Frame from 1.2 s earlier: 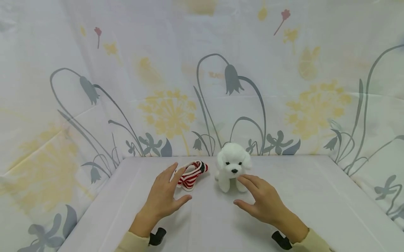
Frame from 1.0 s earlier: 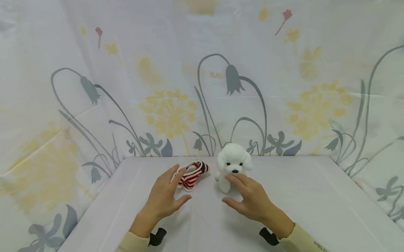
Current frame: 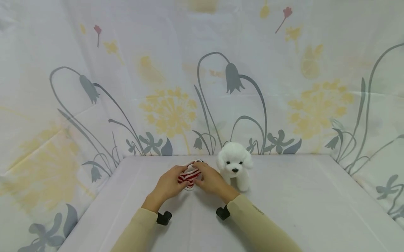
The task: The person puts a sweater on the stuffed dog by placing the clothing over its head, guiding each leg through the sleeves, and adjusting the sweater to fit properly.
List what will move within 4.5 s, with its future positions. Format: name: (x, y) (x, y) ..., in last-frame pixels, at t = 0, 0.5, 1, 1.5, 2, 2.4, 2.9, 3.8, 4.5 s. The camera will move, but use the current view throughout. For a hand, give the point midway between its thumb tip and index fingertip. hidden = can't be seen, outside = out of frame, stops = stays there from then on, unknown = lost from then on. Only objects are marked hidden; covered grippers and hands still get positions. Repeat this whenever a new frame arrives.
red and white striped sweater: (191, 175) (189, 176) (190, 188) (215, 180) (237, 152) (239, 147) (240, 148) (237, 141) (237, 141)
left hand: (191, 175) (187, 179) (191, 185) (214, 176) (231, 151) (233, 143) (230, 152) (226, 145) (223, 140)
right hand: (195, 173) (197, 177) (203, 188) (229, 181) (249, 150) (248, 143) (251, 148) (255, 143) (252, 139)

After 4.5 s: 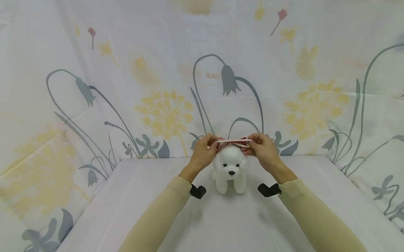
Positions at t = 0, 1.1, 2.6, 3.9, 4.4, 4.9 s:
red and white striped sweater: (233, 143) (228, 135) (232, 152) (229, 153) (232, 159) (235, 161)
left hand: (220, 142) (219, 137) (226, 159) (229, 167) (229, 173) (227, 173)
right hand: (248, 141) (241, 134) (244, 158) (234, 169) (239, 175) (236, 162)

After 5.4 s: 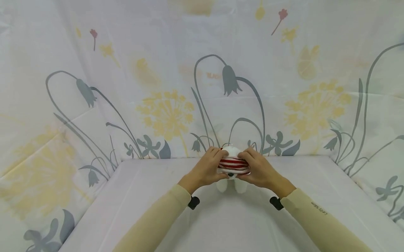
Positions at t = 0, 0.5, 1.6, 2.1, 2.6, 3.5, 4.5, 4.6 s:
red and white striped sweater: (233, 165) (232, 165) (228, 177) (228, 180) (226, 174) (226, 177) (218, 184) (219, 185)
white stuffed dog: (232, 175) (231, 174) (226, 189) (226, 189) (226, 189) (228, 192) (232, 197) (233, 198)
left hand: (230, 165) (230, 163) (224, 178) (223, 178) (221, 174) (221, 170) (228, 178) (230, 180)
right hand: (239, 167) (239, 167) (231, 178) (234, 177) (229, 176) stops

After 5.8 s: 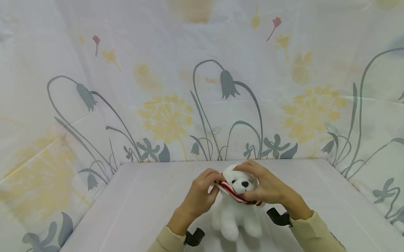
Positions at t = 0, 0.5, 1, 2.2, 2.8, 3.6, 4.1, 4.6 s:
red and white striped sweater: (234, 194) (238, 189) (237, 186) (237, 183) (229, 178) (228, 179) (231, 183) (234, 185)
white stuffed dog: (237, 203) (238, 185) (237, 187) (239, 189) (239, 191) (239, 191) (240, 193) (243, 193)
left hand: (223, 182) (221, 184) (225, 185) (231, 196) (230, 190) (229, 183) (230, 184) (233, 186)
right hand: (239, 182) (245, 167) (243, 165) (248, 161) (234, 184) (234, 185) (233, 182) (237, 187)

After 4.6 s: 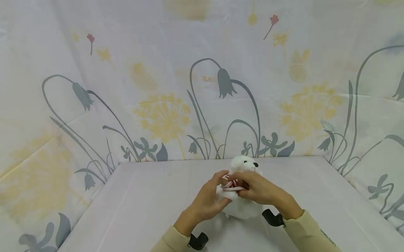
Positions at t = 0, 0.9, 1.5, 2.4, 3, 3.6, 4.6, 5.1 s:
white stuffed dog: (241, 192) (236, 193) (236, 193) (232, 193) (232, 194) (237, 196) (231, 201) (230, 202)
left hand: (231, 185) (233, 191) (229, 192) (224, 186) (223, 185) (227, 189) (225, 184) (221, 185)

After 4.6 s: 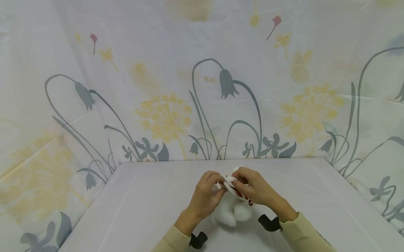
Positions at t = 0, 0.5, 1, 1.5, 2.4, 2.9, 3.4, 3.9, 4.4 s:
red and white striped sweater: (234, 190) (234, 191) (238, 191) (234, 198) (219, 186) (221, 180) (227, 180) (227, 181) (225, 183)
white stuffed dog: (232, 202) (232, 203) (237, 201) (234, 205) (221, 197) (215, 194) (216, 194) (216, 195) (215, 197)
left hand: (227, 184) (223, 185) (228, 194) (227, 185) (210, 183) (207, 179) (216, 182) (220, 187) (221, 190)
right hand: (233, 181) (234, 181) (239, 173) (232, 181) (231, 178) (231, 185) (227, 183) (226, 183) (224, 185)

